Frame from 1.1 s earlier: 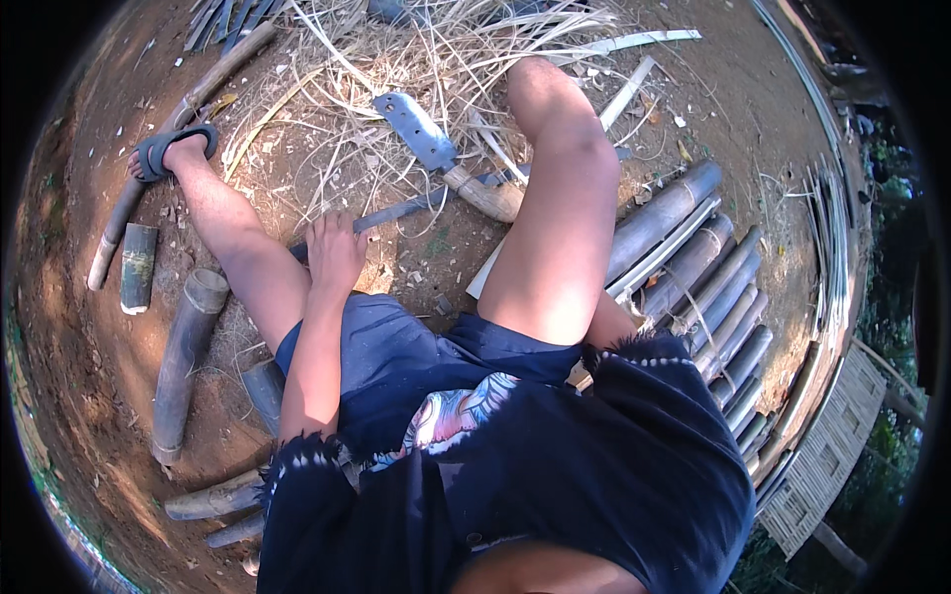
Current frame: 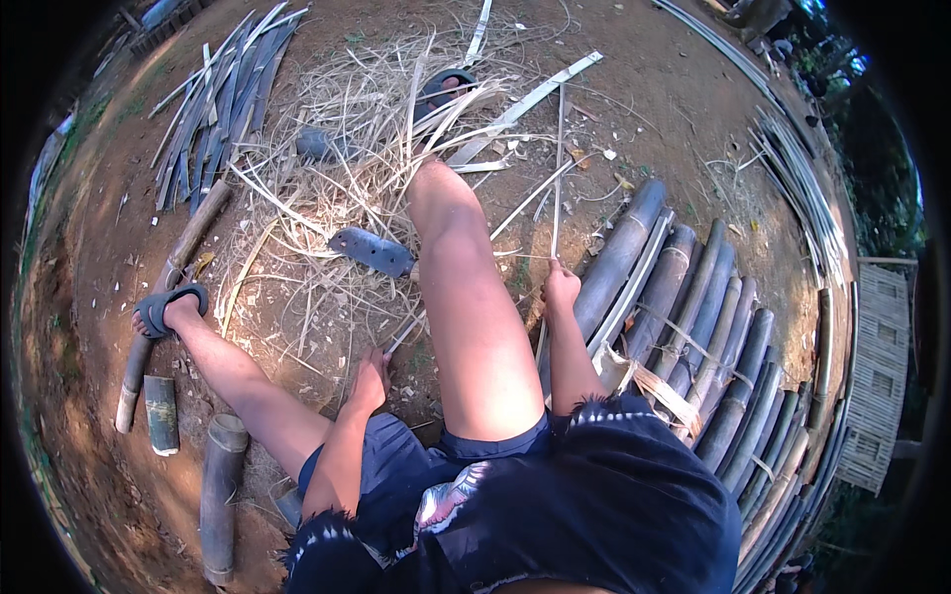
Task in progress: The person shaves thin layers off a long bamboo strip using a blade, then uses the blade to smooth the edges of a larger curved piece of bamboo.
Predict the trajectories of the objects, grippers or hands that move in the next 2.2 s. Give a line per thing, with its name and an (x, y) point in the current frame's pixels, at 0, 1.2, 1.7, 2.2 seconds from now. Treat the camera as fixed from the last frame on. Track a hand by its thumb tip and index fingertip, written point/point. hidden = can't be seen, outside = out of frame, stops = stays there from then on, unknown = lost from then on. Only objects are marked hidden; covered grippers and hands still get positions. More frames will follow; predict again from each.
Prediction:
long pale split bamboo piece: (556, 230) (198, 288) (177, 336) (165, 295)
left hand: (383, 357)/(381, 353) (49, 334)/(95, 265) unknown
right hand: (553, 255)/(549, 269) (297, 367)/(293, 382) (300, 345)/(293, 331) (416, 279)/(420, 243)

